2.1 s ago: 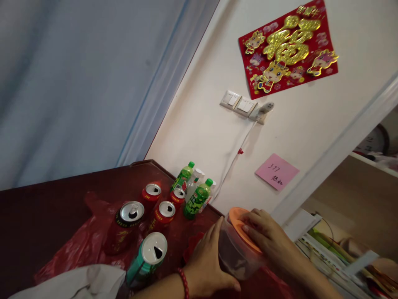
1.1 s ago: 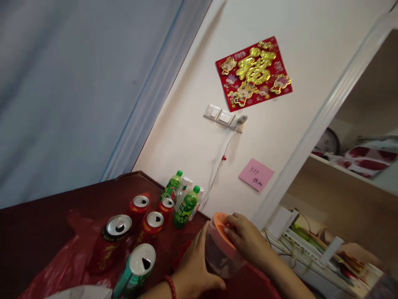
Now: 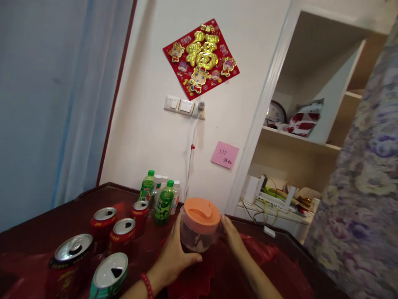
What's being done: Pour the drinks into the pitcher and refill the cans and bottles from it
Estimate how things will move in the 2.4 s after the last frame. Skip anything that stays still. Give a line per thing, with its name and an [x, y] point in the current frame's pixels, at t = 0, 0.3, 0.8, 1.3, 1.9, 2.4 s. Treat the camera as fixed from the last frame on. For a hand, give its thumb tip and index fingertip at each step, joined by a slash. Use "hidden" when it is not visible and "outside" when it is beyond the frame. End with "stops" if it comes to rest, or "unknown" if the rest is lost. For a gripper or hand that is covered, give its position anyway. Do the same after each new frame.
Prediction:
clear plastic pitcher with orange lid: [199, 228] [199, 228] [200, 229] [206, 225] [267, 249] [272, 254]
left hand: [203, 256]/[182, 208] [204, 256]/[184, 208] [204, 258]/[186, 208] [201, 245]/[187, 207] [187, 235]/[180, 218] [183, 244]/[179, 236]
right hand: [222, 214]/[214, 216] [221, 215]/[213, 222] [226, 215]/[225, 233] [238, 214]/[232, 227] [302, 234]/[295, 241] [310, 250]/[304, 266]

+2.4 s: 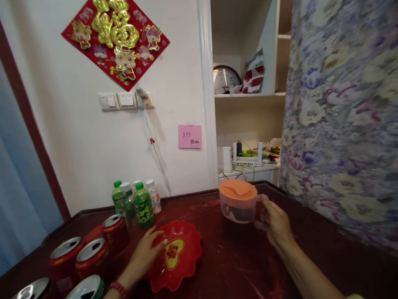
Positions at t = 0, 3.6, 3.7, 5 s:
clear plastic pitcher with orange lid: [238, 212] [242, 217] [242, 214] [223, 207]
teal drink can: [86, 292] [176, 231] [176, 233] [172, 236]
left hand: [165, 240]/[164, 234] [181, 236]/[174, 216] [180, 238]/[175, 219] [175, 249]/[173, 224]
right hand: [262, 196]/[264, 209] [264, 207]/[262, 213] [263, 207]/[262, 214] [236, 189]/[240, 192]

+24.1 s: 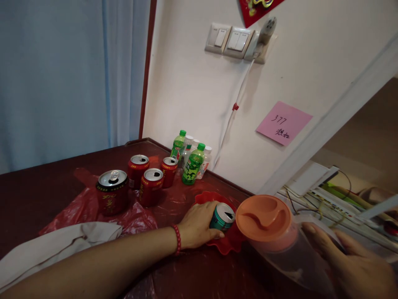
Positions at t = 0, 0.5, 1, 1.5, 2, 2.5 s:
clear plastic pitcher with orange lid: [281, 248] [281, 248] [280, 248] [277, 244] [286, 226] [281, 217]
left hand: [225, 239]/[223, 209] [225, 238]/[223, 209] [225, 239]/[224, 209] [223, 237]/[225, 209] [224, 228]/[227, 205] [224, 220]/[226, 199]
right hand: [305, 223]/[310, 234] [305, 223]/[309, 235] [305, 222]/[309, 234] [309, 222]/[306, 230] [341, 218]/[327, 229] [334, 223]/[317, 233]

